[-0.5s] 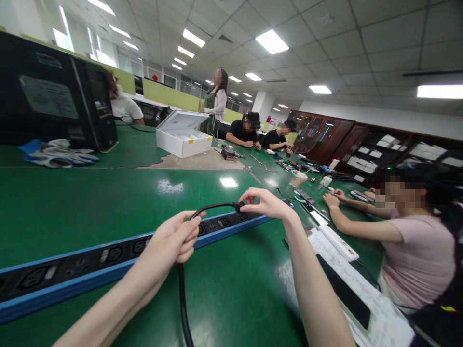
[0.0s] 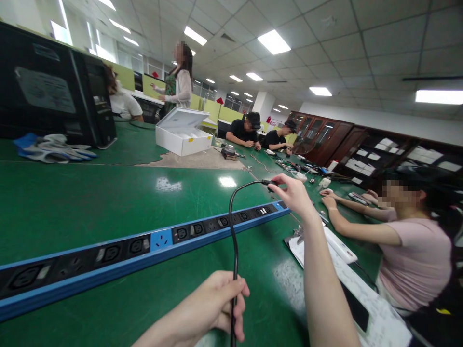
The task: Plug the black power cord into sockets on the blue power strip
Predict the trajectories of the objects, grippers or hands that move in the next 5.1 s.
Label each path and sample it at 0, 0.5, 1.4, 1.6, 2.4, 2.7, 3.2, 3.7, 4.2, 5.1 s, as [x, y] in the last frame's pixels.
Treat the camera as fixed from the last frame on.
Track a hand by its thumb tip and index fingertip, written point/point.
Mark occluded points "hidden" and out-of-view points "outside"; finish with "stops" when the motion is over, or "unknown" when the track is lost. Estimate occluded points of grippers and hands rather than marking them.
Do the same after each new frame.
black power cord: [234, 236] [216, 242] [238, 245] [239, 245] [225, 246] [223, 247] [255, 260] [263, 260] stops
left hand: [249, 275]/[249, 291] [215, 235]/[218, 230] [189, 246]/[189, 220] stops
right hand: [272, 186]/[272, 183] [276, 198]/[280, 199] [274, 200]/[278, 202] [275, 200]/[279, 201] [278, 200]/[278, 202] [274, 198]/[279, 203] [283, 202]/[281, 198] [280, 206]/[276, 201] [278, 208]/[276, 204] [277, 209]/[275, 205]

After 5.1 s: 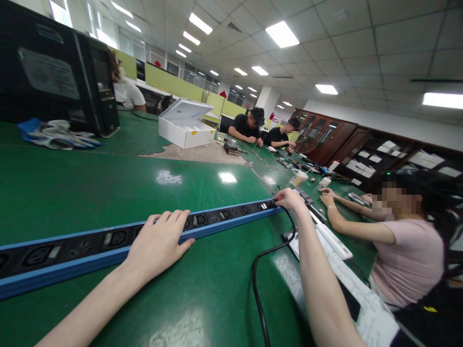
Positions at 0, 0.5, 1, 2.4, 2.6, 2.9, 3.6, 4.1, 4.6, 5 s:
black power cord: [261, 254] [260, 253] [260, 253] [267, 248] stops
right hand: [277, 204]/[275, 200] [276, 204]/[276, 199] [274, 199]/[279, 201] [287, 200]/[287, 199] [284, 200]/[284, 198] [284, 200]/[284, 198] [280, 200]/[284, 200] stops

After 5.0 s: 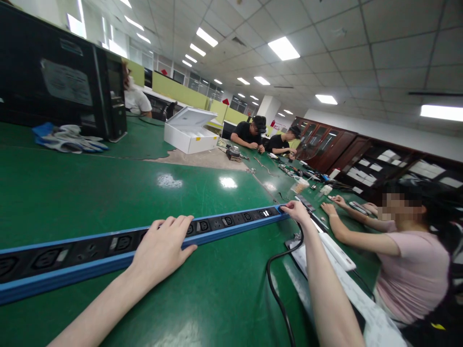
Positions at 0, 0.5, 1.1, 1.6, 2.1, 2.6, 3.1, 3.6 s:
right hand: [283, 209]/[286, 210] [283, 208]/[287, 210] [284, 208]/[288, 209] [284, 208]/[288, 209] [298, 201]/[299, 203] [300, 204]/[301, 203] [292, 206]/[291, 205] [291, 201]/[290, 197]

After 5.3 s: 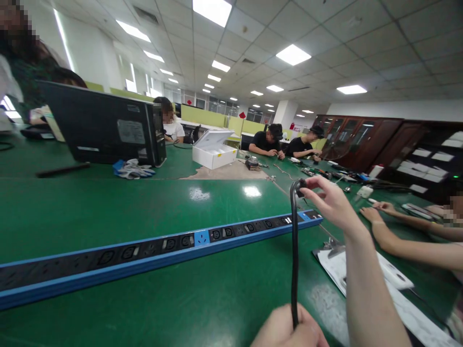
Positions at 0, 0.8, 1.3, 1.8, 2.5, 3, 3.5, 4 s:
black power cord: [295, 253] [275, 257] [291, 262] [284, 260] [286, 260] [286, 260] [299, 274] [335, 284]
left hand: [325, 318]/[325, 341] [255, 267]/[258, 259] [239, 303]/[248, 280] [210, 251]/[207, 225] [211, 250]/[208, 229] stops
right hand: [305, 190]/[304, 185] [314, 205]/[314, 202] [308, 211]/[311, 210] [310, 212]/[309, 211] [312, 213]/[311, 211] [309, 211]/[310, 211] [310, 214]/[311, 211] [312, 215]/[309, 211]

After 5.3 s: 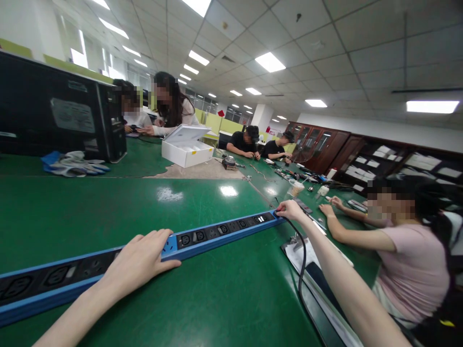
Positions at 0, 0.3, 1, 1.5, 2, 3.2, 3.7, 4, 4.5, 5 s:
black power cord: [302, 275] [304, 273] [304, 273] [303, 276] [301, 284] [300, 275] [296, 248] [287, 258] stops
right hand: [279, 214]/[279, 211] [278, 213]/[280, 212] [278, 214]/[280, 213] [279, 213]/[283, 215] [281, 208]/[284, 213] [288, 216]/[282, 212] [291, 195]/[296, 201] [284, 208]/[286, 208] [282, 207]/[284, 210] unknown

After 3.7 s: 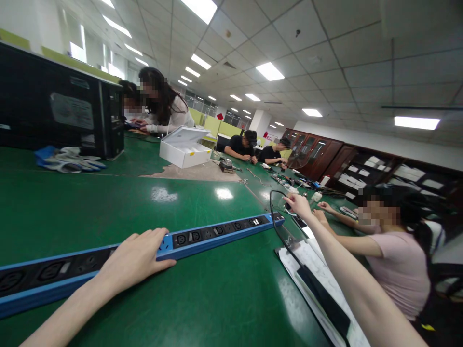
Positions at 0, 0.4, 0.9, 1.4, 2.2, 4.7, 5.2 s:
black power cord: [289, 251] [280, 261] stops
right hand: [286, 199]/[290, 205] [278, 211]/[280, 212] [276, 210]/[279, 214] unknown

